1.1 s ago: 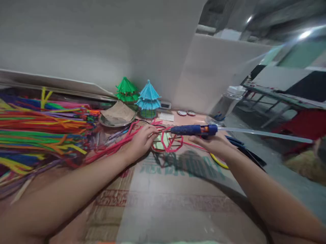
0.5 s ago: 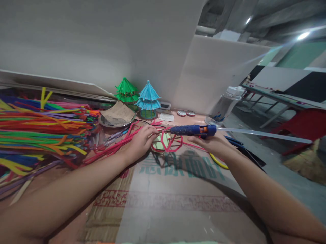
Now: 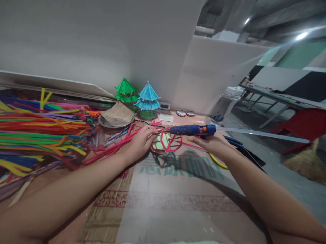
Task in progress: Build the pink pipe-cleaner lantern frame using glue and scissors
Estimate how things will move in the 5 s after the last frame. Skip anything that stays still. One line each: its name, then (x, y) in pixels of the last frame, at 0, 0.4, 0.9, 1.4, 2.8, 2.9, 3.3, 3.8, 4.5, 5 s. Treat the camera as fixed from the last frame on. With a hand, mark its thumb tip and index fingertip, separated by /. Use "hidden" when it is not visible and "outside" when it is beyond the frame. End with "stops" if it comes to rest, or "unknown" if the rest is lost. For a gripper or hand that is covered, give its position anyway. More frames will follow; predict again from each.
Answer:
blue hot glue gun: (193, 130) (193, 130) (193, 130) (193, 130) (177, 113) (177, 113) (180, 115) stops
pink pipe-cleaner lantern frame: (166, 141) (166, 142) (166, 141) (166, 141) (167, 143) (167, 143) (168, 144) (175, 152) stops
pink pipe cleaner: (194, 146) (194, 146) (194, 146) (194, 146) (194, 146) (194, 146) (199, 146) hidden (231, 135) hidden
left hand: (156, 135)/(159, 136) (156, 135)/(159, 136) (156, 135)/(159, 136) (156, 135)/(159, 136) (158, 140)/(160, 143) (158, 141)/(161, 143) (158, 141)/(163, 143) (158, 141)/(158, 141) (176, 125)/(171, 129) (188, 222)/(153, 220)
right hand: (184, 137)/(182, 135) (185, 137)/(187, 139) (186, 135)/(192, 138) (184, 137)/(191, 138) (173, 117)/(174, 115) (173, 118)/(175, 116) (191, 142)/(191, 139) (207, 124)/(205, 125) (200, 128)/(199, 131) (210, 125)/(208, 125)

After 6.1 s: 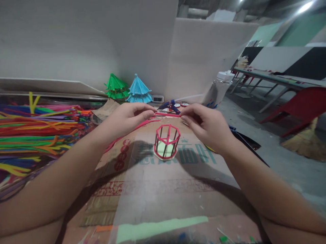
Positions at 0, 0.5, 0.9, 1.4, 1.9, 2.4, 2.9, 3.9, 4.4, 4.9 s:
pink pipe-cleaner lantern frame: (167, 142) (167, 142) (167, 141) (168, 127) (170, 124) (171, 125) (171, 125) (172, 129) stops
pink pipe cleaner: (176, 116) (174, 124) (174, 123) (174, 122) (174, 124) (170, 124) (169, 125) hidden hidden hidden
left hand: (156, 113)/(157, 113) (165, 122)/(162, 126) (157, 139)/(157, 137) (162, 127)/(161, 130) (160, 124)/(161, 126) (161, 125)/(162, 127) (161, 125)/(161, 129) (163, 127)/(164, 132) stops
right hand: (182, 117)/(179, 118) (178, 122)/(173, 124) (178, 123)/(172, 124) (177, 122)/(175, 124) (180, 125)/(173, 126) (181, 125)/(169, 125) (177, 129)/(169, 127) (175, 132)/(168, 134) stops

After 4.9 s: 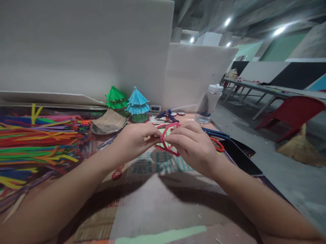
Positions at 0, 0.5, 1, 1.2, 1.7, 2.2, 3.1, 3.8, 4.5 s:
pink pipe-cleaner lantern frame: (168, 138) (164, 145) (163, 144) (162, 142) (162, 142) (162, 141) (163, 140) (163, 140) (169, 144)
pink pipe cleaner: hidden (187, 143) (195, 153) (190, 156) (187, 157) (179, 144) (179, 141) (178, 141) (190, 160)
left hand: (160, 137)/(160, 141) (158, 140)/(157, 142) (159, 145)/(158, 145) (158, 140)/(158, 142) (155, 138)/(157, 140) (156, 138)/(157, 140) (155, 139)/(158, 139) (155, 138)/(157, 140) (158, 142)/(159, 141)
right hand: (171, 141)/(164, 142) (188, 121)/(184, 121) (190, 124)/(185, 119) (187, 128)/(183, 121) (175, 153)/(182, 144) (179, 144)/(177, 143) (181, 141)/(180, 144) (182, 140)/(180, 144) (174, 144)/(175, 143)

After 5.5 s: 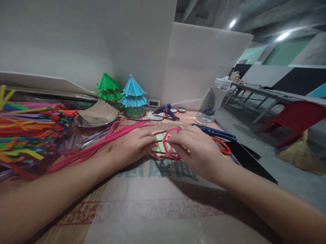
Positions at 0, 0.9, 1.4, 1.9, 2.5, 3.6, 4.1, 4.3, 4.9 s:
pink pipe-cleaner lantern frame: (166, 144) (166, 144) (166, 141) (165, 142) (164, 143) (166, 140) stops
pink pipe cleaner: hidden hidden (195, 152) (181, 151) hidden (197, 151) (198, 155) (194, 155) (193, 163)
left hand: (154, 144)/(159, 143) (154, 144)/(161, 143) (155, 141)/(161, 138) (154, 141)/(159, 140) (154, 144)/(161, 142) (156, 142)/(158, 141) (155, 141)/(158, 141) (153, 137)/(154, 139) (154, 138)/(157, 137)
right hand: (173, 143)/(166, 144) (174, 145)/(163, 144) (183, 132)/(188, 138) (173, 144)/(166, 145) (172, 146)/(160, 142) (191, 123)/(206, 135) (184, 130)/(193, 139) (198, 112)/(212, 126) (198, 124)/(186, 123)

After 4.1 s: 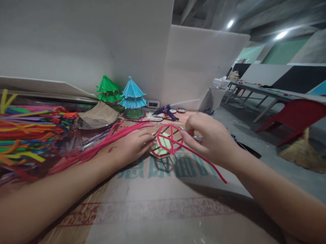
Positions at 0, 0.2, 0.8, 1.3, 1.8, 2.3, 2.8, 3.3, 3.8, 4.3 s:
pink pipe-cleaner lantern frame: (166, 141) (163, 139) (164, 140) (165, 146) (165, 147) (164, 149) (165, 142) stops
pink pipe cleaner: (197, 155) (194, 155) (193, 163) (187, 164) (183, 154) (179, 145) (177, 138) (180, 132) (181, 131) (182, 137)
right hand: (182, 131)/(191, 139) (196, 112)/(210, 126) (197, 124)/(185, 124) (169, 151)/(167, 150) (170, 148)/(163, 147) (169, 152)/(161, 150) (179, 134)/(172, 132) (181, 133)/(176, 132) (184, 131)/(182, 133) (186, 136)/(187, 141)

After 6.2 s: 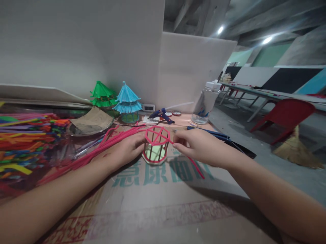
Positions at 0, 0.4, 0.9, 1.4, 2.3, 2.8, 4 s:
pink pipe cleaner: (181, 150) (180, 151) (174, 144) (172, 139) (172, 136) (172, 138) (187, 136)
left hand: (149, 144)/(155, 144) (136, 133)/(142, 129) (160, 122)/(158, 130) (160, 130)/(161, 138) (163, 132)/(160, 139) (158, 127)/(156, 132) (156, 130)/(158, 132)
right hand: (175, 145)/(177, 148) (174, 143)/(177, 147) (175, 143)/(177, 146) (174, 139)/(166, 140) (175, 135)/(169, 137) (174, 137)/(168, 141) (183, 118)/(179, 123)

